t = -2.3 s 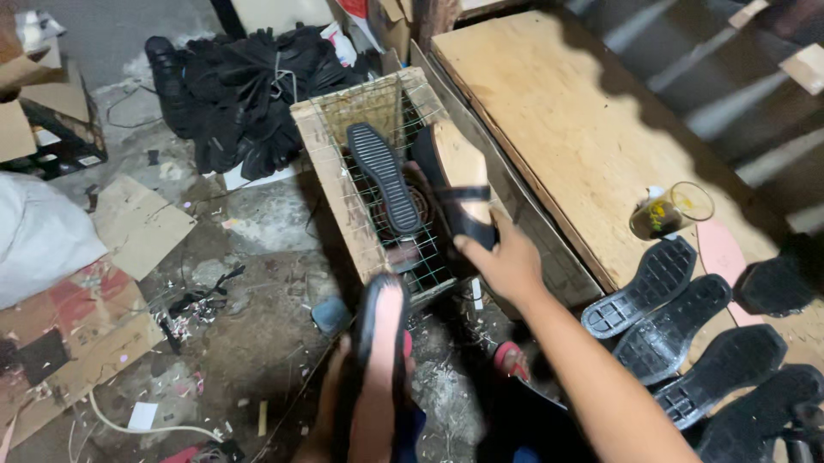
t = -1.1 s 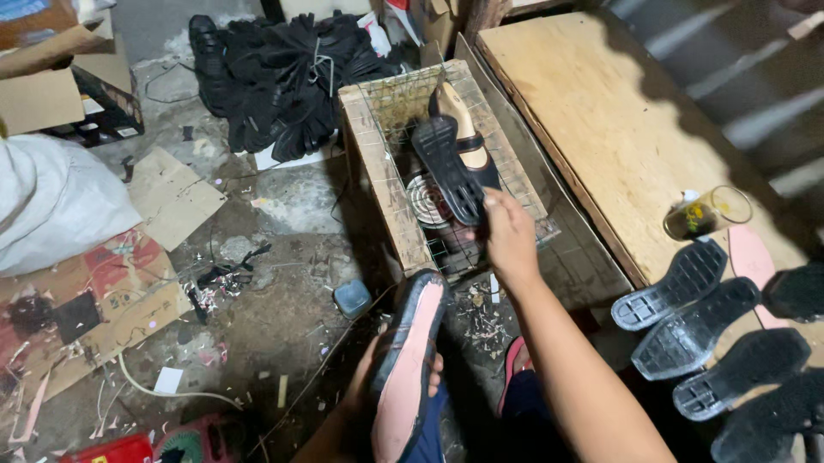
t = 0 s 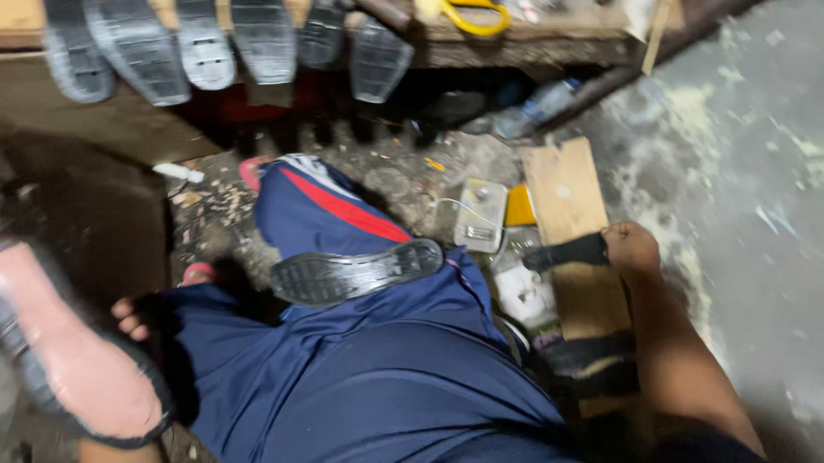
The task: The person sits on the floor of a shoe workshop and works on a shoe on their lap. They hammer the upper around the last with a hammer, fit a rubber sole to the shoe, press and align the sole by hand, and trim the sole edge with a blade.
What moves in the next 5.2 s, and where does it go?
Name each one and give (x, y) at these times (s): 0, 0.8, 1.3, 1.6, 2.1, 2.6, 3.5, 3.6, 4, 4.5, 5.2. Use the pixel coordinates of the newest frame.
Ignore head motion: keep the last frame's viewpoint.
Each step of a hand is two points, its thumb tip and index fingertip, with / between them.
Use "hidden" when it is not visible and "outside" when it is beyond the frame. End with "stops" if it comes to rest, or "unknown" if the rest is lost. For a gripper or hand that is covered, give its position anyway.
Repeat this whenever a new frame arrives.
black shoe with brown straps and pink underside: (77, 347) (120, 338) (190, 369) (201, 361) (177, 372) (172, 372) outside outside outside (41, 460) (19, 402)
black ribbed rubber sole: (358, 271) (358, 271) (358, 271) (358, 271) hidden hidden (338, 241) (346, 238) (300, 234) (130, 326) (40, 364)
black ribbed rubber sole: (569, 252) (511, 156) (453, 61) outside outside outside outside stops
left hand: outside/(88, 286) (20, 321)/(112, 277) (107, 355)/(184, 314) (131, 350)/(195, 313) (147, 355)/(181, 317) (150, 365)/(176, 322) outside outside outside outside outside
right hand: (592, 212)/(592, 223) (513, 176)/(525, 180) (451, 137)/(442, 103) (166, 201)/(103, 171) outside outside (366, 230)/(349, 211) (380, 234)/(362, 213) (341, 234)/(316, 223) (191, 228)/(183, 293) (138, 274)/(85, 289)

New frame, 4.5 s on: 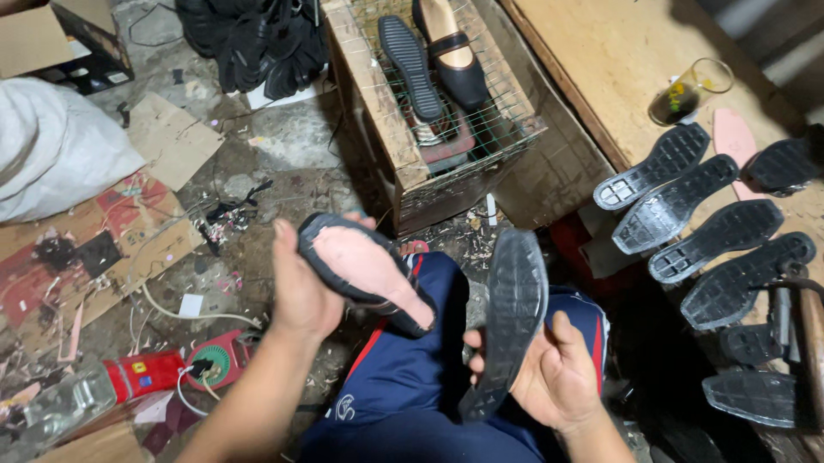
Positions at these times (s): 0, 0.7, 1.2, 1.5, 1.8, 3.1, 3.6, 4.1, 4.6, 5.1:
black shoe with brown straps and pink underside: (367, 273) (430, 269) (432, 265) (424, 272) (422, 270) (421, 283) (387, 256) (381, 261) (494, 296) (490, 315)
black ribbed rubber sole: (509, 324) (558, 346) (463, 321) (445, 306) (443, 300) (441, 300) (404, 239) (391, 240) (497, 317) (488, 337)
left hand: (281, 218)/(353, 209) (414, 236)/(441, 197) (435, 275)/(450, 216) (451, 285)/(453, 223) (447, 274)/(450, 223) (431, 247)/(435, 219) (357, 178)/(362, 183) (361, 194)/(356, 189) (425, 293)/(420, 268) (438, 336)/(441, 285)
right hand: (560, 316)/(491, 312) (554, 323)/(516, 283) (480, 318)/(475, 296) (468, 309)/(467, 290) (467, 306)/(466, 289) (465, 309)/(458, 288) (439, 313)/(454, 261) (427, 314)/(439, 265) (568, 373)/(591, 320) (556, 370)/(563, 352)

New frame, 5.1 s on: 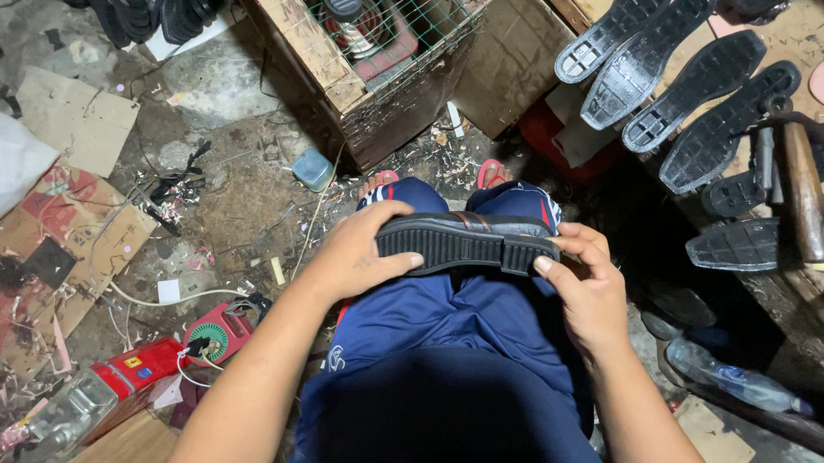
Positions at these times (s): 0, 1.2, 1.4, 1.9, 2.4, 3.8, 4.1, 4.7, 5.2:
black shoe with brown straps and pink underside: (466, 228) (473, 238) (463, 239) (474, 222) (437, 234) (443, 225) (437, 223) (403, 258) (426, 261)
black ribbed rubber sole: (466, 250) (479, 262) (457, 267) (464, 282) (439, 298) (443, 294) (448, 279) (415, 271) (432, 275)
left hand: (415, 261)/(408, 208) (466, 263)/(437, 230) (499, 211)/(472, 231) (452, 187)/(501, 206) (420, 181)/(457, 181) (468, 265)/(458, 194) (458, 262)/(439, 192) (416, 279)/(408, 234) (411, 270)/(408, 237)
right hand: (543, 266)/(548, 247) (529, 280)/(545, 265) (523, 284)/(536, 263) (520, 268)/(529, 215) (465, 295)/(472, 247) (472, 255)/(484, 230) (463, 262)/(472, 227) (426, 282)/(423, 244) (416, 278)/(422, 256)

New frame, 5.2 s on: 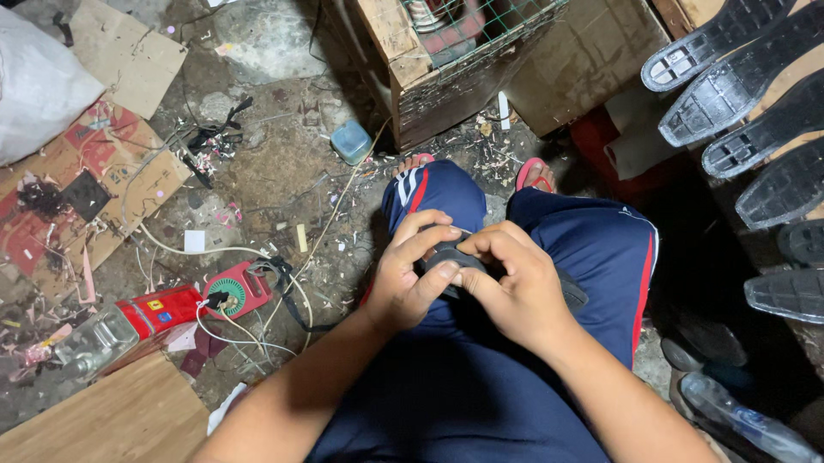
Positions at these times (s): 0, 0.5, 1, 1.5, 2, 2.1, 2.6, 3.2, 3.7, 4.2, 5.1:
black shoe with brown straps and pink underside: (470, 260) (488, 254) (499, 251) (499, 248) (504, 240) (503, 239) (501, 235) (505, 236) (502, 236) (511, 233) (524, 240)
black ribbed rubber sole: (474, 275) (507, 275) (497, 278) (497, 276) (498, 267) (495, 266) (493, 264) (490, 265) (487, 264) (505, 264) (523, 276)
left hand: (452, 267)/(454, 233) (450, 265)/(444, 239) (446, 261)/(450, 234) (460, 268)/(451, 234) (462, 254)/(450, 221) (462, 252)/(451, 220) (459, 251)/(448, 219) (457, 256)/(448, 224) (475, 261)/(462, 219) (486, 253)/(469, 219) (519, 270)/(516, 221)
right hand: (457, 276)/(467, 255) (457, 275)/(483, 252) (481, 292)/(497, 255) (484, 275)/(498, 258) (510, 275)/(526, 258) (511, 269)/(526, 265) (507, 259)/(525, 249) (501, 254)/(517, 253) (498, 260)/(516, 235) (527, 265)/(542, 254) (540, 264)/(553, 251)

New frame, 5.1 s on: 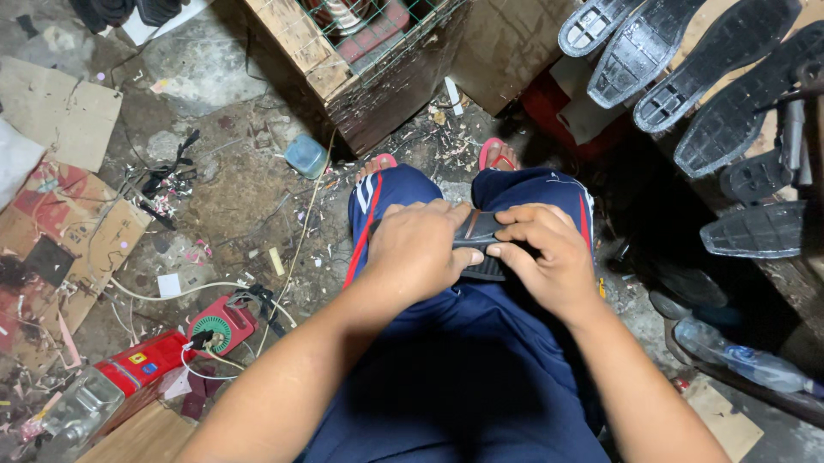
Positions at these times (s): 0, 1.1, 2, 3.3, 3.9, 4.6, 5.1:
black shoe with brown straps and pink underside: (476, 229) (475, 237) (472, 233) (450, 226) (457, 241) (468, 249) (474, 253)
black ribbed rubber sole: (482, 265) (482, 267) (482, 266) (436, 253) (454, 267) (445, 270) (438, 272)
left hand: (476, 260)/(465, 211) (471, 269)/(461, 222) (473, 264)/(461, 217) (351, 213)/(368, 195) (457, 263)/(451, 246) (468, 261)/(471, 237) (485, 274)/(473, 248)
right hand: (496, 250)/(505, 235) (520, 263)/(536, 240) (530, 253)/(548, 247) (497, 284)/(501, 231) (473, 263)/(486, 254) (484, 275)/(503, 239) (492, 283)/(509, 263)

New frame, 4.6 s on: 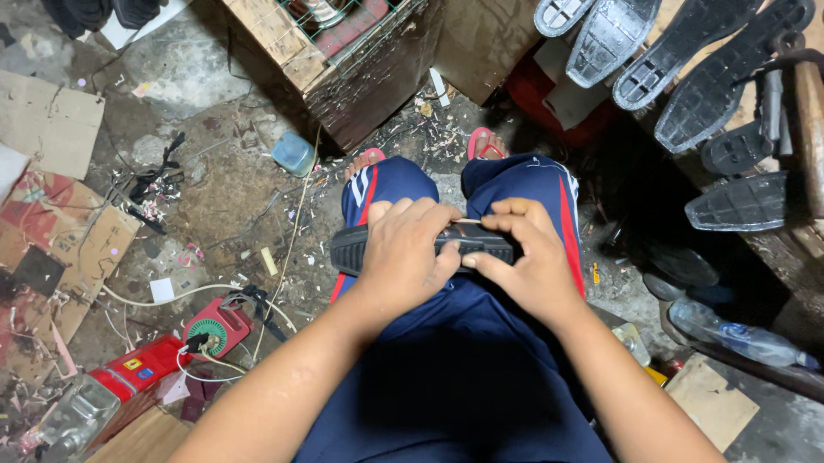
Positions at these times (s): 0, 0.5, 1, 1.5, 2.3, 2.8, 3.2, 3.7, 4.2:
black shoe with brown straps and pink underside: (453, 235) (459, 239) (462, 241) (435, 230) (436, 237) (421, 230) (414, 235) stops
black ribbed rubber sole: (431, 257) (425, 260) (425, 261) (434, 255) (433, 265) (419, 256) (413, 263) (407, 258) (415, 261)
left hand: (453, 247)/(455, 222) (471, 259)/(458, 234) (472, 259)/(457, 237) (419, 256)/(416, 231) (422, 254)/(413, 238) (400, 246)/(396, 235) (399, 250)/(393, 241) (380, 264)/(364, 223) (407, 274)/(398, 228)
right hand: (471, 261)/(488, 224) (480, 268)/(495, 248) (482, 269)/(497, 242) (449, 262)/(454, 234) (440, 252)/(457, 227) (437, 251)/(434, 233) (416, 248)/(433, 242) (424, 246)/(436, 232) (433, 269)/(440, 237)

